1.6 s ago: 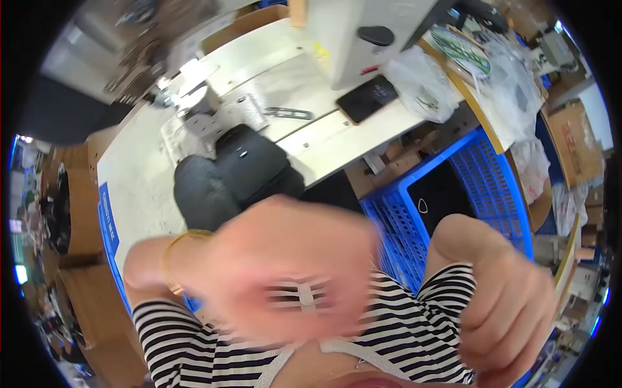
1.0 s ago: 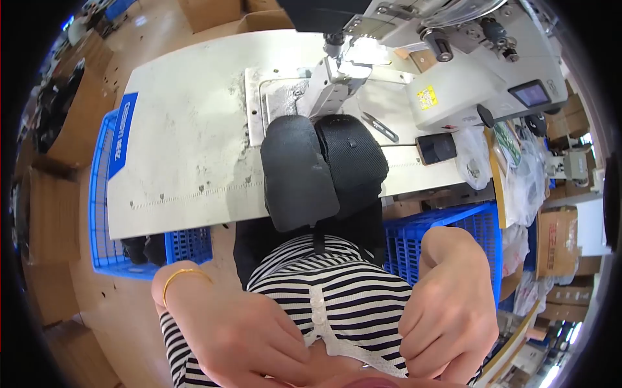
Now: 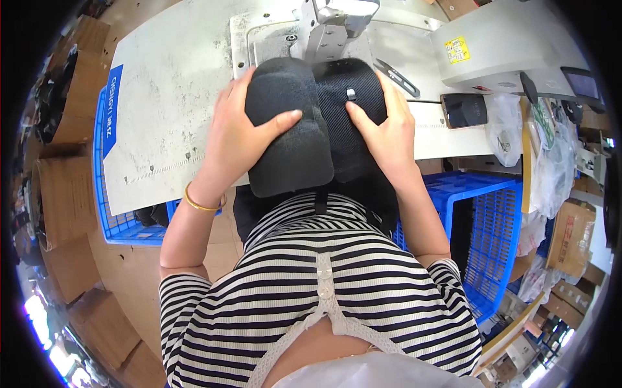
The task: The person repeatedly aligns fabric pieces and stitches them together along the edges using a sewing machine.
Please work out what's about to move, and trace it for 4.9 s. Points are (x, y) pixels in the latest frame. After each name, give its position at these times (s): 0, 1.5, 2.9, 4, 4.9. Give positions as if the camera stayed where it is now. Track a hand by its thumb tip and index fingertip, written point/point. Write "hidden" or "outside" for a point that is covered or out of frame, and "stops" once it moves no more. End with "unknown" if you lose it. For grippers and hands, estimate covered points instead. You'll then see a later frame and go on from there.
black rounded fabric piece: (289, 126) (298, 91) (279, 113) (270, 53) (285, 15)
black mesh piece with loop: (350, 109) (349, 75) (373, 90) hidden hidden
left hand: (291, 119)/(256, 74) (292, 64)/(290, 46) (277, 92)/(272, 76) (268, 36)/(258, 18) outside
right hand: (348, 110)/(378, 76) (370, 106)/(371, 73) (393, 104)/(412, 97) (345, 99)/(350, 95) (348, 38)/(333, 42)

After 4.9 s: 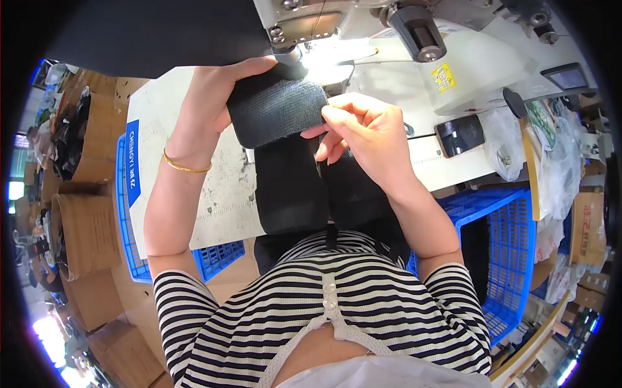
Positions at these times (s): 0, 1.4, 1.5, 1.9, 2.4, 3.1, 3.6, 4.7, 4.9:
black rounded fabric piece: (272, 92) (282, 82) (279, 79) (267, 71) (256, 65) (280, 92) (282, 103) (248, 82) (229, 82)
left hand: (266, 60)/(270, 52) (282, 130)/(299, 101) (280, 128)/(297, 99) (279, 116)/(294, 88) (287, 103)/(295, 78) (256, 102)/(277, 71) (291, 147)/(309, 117) (287, 117)/(298, 93) (283, 103)/(294, 79)
right hand: (327, 111)/(316, 114) (301, 145)/(287, 103) (297, 146)/(284, 101) (289, 133)/(279, 88) (286, 126)/(280, 78) (304, 125)/(290, 93) (322, 144)/(307, 152) (318, 101)/(306, 119) (319, 102)/(305, 113)

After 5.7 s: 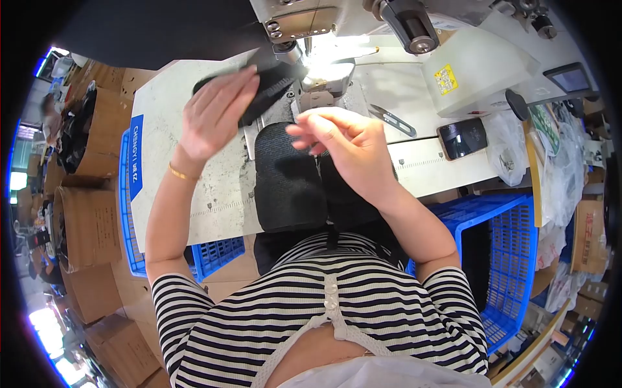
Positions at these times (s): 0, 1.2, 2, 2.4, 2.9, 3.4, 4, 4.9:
black rounded fabric piece: (255, 89) (277, 98) (269, 68) (283, 95) (246, 152) (254, 161) (252, 127) (273, 88)
left hand: (243, 97)/(260, 76) (299, 143)/(313, 111) (300, 112)/(307, 83) (272, 135)/(288, 83) (204, 176)/(210, 155) (227, 157)/(224, 126) (231, 124)/(244, 111) (253, 51)/(273, 51)
right hand: (312, 121)/(300, 128) (316, 131)/(301, 129) (311, 102)/(297, 115) (323, 99)/(302, 109) (305, 146)/(300, 139) (306, 152)/(305, 149) (313, 149)/(308, 147) (319, 106)/(311, 111)

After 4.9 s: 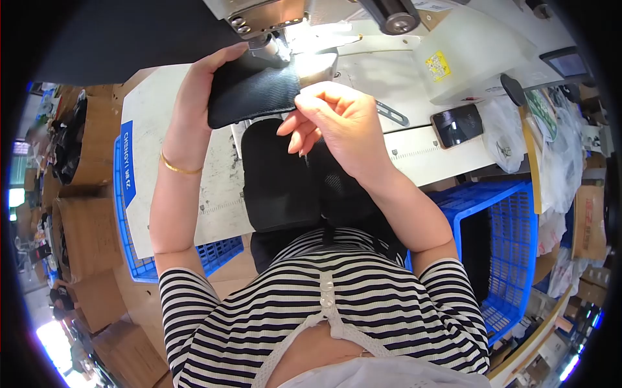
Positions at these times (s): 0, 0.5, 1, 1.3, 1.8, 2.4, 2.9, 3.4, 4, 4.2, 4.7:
black rounded fabric piece: (253, 85) (252, 76) (241, 61) (238, 59) (231, 60) (245, 60) (232, 97) (221, 89) (265, 86) (264, 69) (256, 63)
left hand: (231, 49)/(252, 47) (271, 117)/(282, 98) (264, 104)/(273, 77) (261, 94)/(272, 68) (266, 97)/(273, 69) (255, 103)/(261, 75) (273, 137)/(279, 115) (280, 120)/(287, 95) (244, 117)/(245, 74) (233, 69)/(238, 47) (206, 21)/(224, 17)
right hand: (301, 100)/(293, 106) (303, 96)/(290, 106) (299, 90)/(288, 101) (297, 95)/(287, 106) (292, 102)/(283, 113) (297, 105)/(285, 113) (298, 111)/(285, 119) (308, 94)/(293, 103) (340, 121)/(360, 96) (345, 159)/(378, 118) (341, 159)/(366, 121)

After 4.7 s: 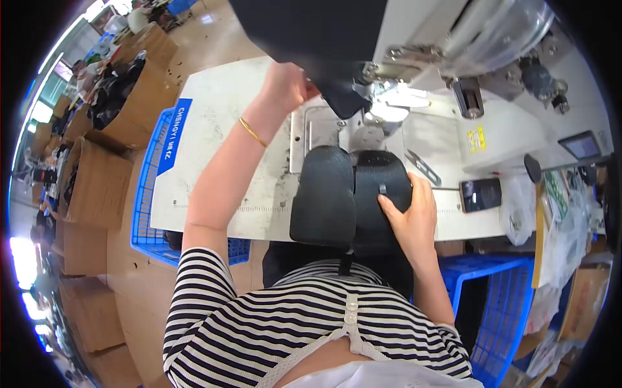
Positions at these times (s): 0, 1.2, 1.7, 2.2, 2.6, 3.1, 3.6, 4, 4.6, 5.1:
black rounded fabric piece: (324, 197) (315, 183) (321, 157) (325, 149) (338, 114) (340, 111) (342, 106) (342, 104) (339, 92) (340, 88)
black mesh piece with loop: (380, 199) (447, 169) (362, 151) hidden hidden hidden hidden hidden hidden hidden
left hand: (311, 43)/(324, 44) (321, 175)/(316, 153) (323, 143)/(323, 127) (328, 134)/(321, 115) (347, 89)/(342, 74) (345, 92)/(337, 71) (346, 144)/(360, 127) (343, 147)/(363, 129) (350, 129)/(365, 111) (347, 115)/(361, 99)
right hand: (383, 199)/(412, 173) (450, 189)/(488, 180) (376, 200)/(379, 193) (378, 191)/(378, 180) (382, 141)/(369, 150) (375, 142)/(364, 146) (370, 159)/(355, 132) (364, 162)/(351, 130) (358, 145)/(355, 109) (362, 143)/(357, 111)

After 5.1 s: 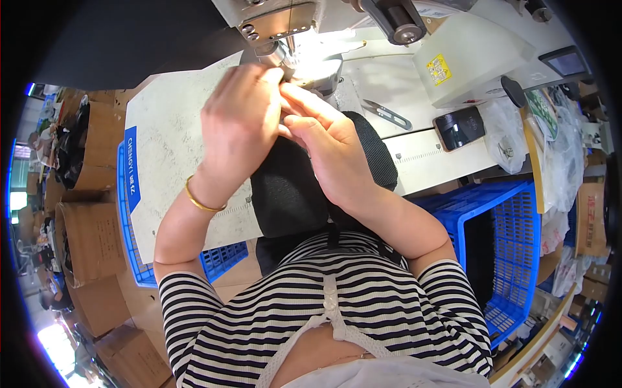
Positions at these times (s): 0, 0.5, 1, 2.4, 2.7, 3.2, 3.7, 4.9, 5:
black rounded fabric piece: (255, 62) (242, 93) (257, 110) (215, 86) (233, 72) (254, 101) (260, 100) hidden hidden
left hand: (265, 91)/(273, 68) (264, 122)/(285, 89) (279, 158)/(289, 140) (274, 90)/(281, 69) (258, 88)/(266, 63) (253, 142)/(270, 108) (280, 141)/(296, 113) (238, 11)/(240, 13) (231, 38)/(227, 35)
right hand: (287, 118)/(275, 82) (293, 126)/(275, 103) (305, 147)/(295, 155) (308, 108)/(294, 118) (306, 117)/(294, 128) (286, 130)/(288, 147) (307, 115)/(295, 122) (344, 166)/(363, 128) (345, 165)/(363, 130)

